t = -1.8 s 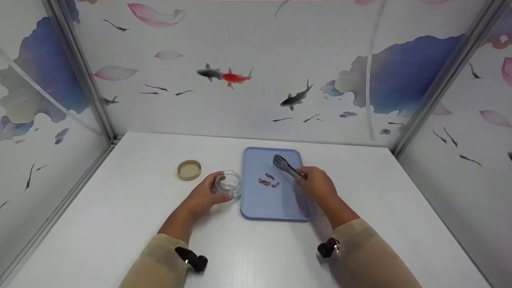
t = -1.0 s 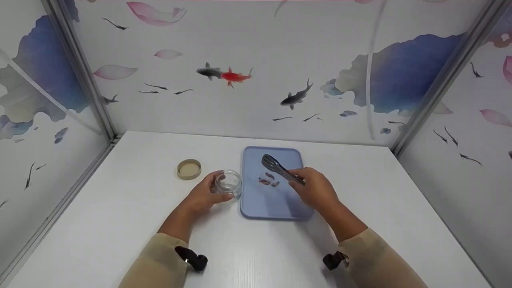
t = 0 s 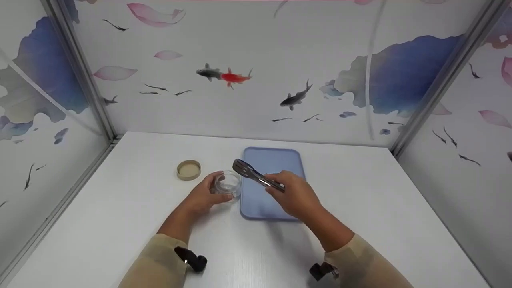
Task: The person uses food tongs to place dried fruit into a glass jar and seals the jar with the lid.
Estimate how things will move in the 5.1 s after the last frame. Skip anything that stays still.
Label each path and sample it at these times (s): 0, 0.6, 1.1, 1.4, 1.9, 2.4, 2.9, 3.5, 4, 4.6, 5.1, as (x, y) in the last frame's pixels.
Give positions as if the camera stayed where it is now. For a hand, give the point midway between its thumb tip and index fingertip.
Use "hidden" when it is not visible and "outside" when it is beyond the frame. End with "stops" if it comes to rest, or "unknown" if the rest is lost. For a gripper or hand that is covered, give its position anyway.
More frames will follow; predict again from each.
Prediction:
metal food tongs: (258, 176) (247, 178) (252, 174) (259, 173) (275, 171) (283, 175) (284, 179) (287, 179) (287, 179) (286, 174) (282, 175)
right hand: (268, 185) (257, 187) (262, 181) (269, 179) (286, 177) (294, 180) (295, 187) (296, 187) (296, 186) (295, 183) (293, 184)

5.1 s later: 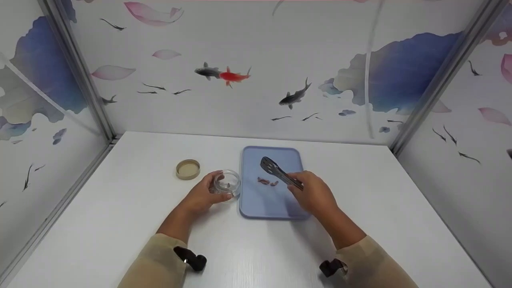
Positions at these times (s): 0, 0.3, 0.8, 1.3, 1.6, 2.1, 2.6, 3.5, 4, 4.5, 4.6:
metal food tongs: (282, 174) (278, 176) (266, 180) (251, 182) (247, 182) (249, 181) (259, 179) (286, 188) (291, 189) stops
right hand: (292, 183) (288, 185) (277, 189) (261, 190) (258, 191) (259, 189) (269, 187) (298, 196) (301, 197) stops

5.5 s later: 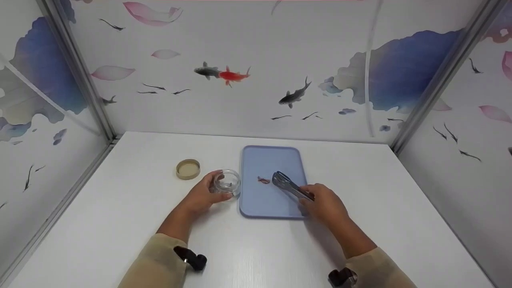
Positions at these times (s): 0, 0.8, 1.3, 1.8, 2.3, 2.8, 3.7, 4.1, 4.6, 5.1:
metal food tongs: (294, 187) (293, 187) (294, 187) (294, 183) (288, 177) (278, 179) (250, 181) (250, 179) (255, 177) (277, 175)
right hand: (303, 196) (304, 194) (304, 196) (304, 191) (299, 186) (288, 187) (261, 189) (261, 186) (266, 184) (287, 182)

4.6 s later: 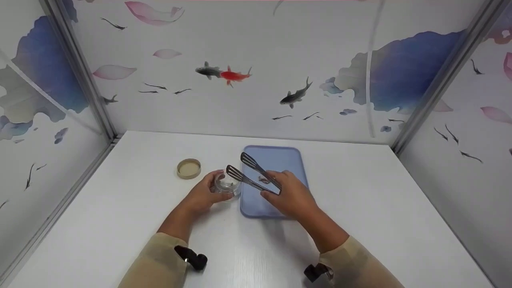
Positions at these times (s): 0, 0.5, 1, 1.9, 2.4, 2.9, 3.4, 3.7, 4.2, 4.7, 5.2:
metal food tongs: (256, 177) (278, 175) (282, 180) (285, 181) (286, 179) (286, 175) (279, 174) (269, 174) (253, 176) (248, 176) (247, 177)
long reddish dried fruit piece: (264, 180) (264, 180) (264, 180) (269, 180) (270, 178) (270, 174) (261, 171) (251, 170) (234, 173) (228, 174) hidden
right hand: (267, 184) (288, 182) (293, 187) (295, 190) (295, 187) (296, 185) (289, 183) (279, 182) (264, 184) (258, 184) (257, 185)

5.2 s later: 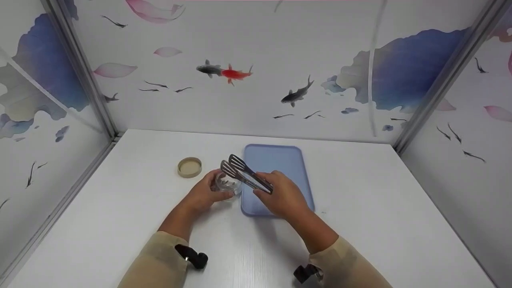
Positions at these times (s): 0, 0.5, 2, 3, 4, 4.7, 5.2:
metal food tongs: (248, 176) (250, 176) (328, 171) (350, 173) (349, 177) (352, 186) (352, 186)
right hand: (258, 184) (262, 183) (337, 179) (357, 179) (357, 184) (341, 171) (311, 167)

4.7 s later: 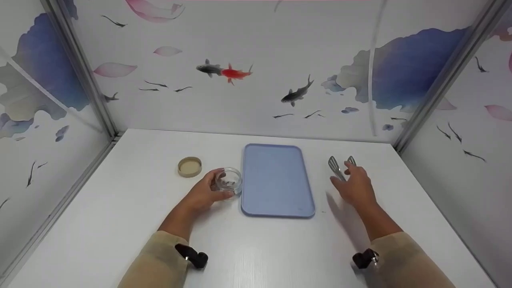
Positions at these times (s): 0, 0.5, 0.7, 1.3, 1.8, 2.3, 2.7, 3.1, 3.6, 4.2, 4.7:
left hand: (233, 181) (233, 181) (233, 181) (233, 181) (232, 180) (231, 180) (229, 180) (229, 180) (222, 168) (201, 152) (191, 154)
right hand: (341, 170) (311, 167) (296, 168) (262, 172) (245, 174) (237, 176) (234, 181) stops

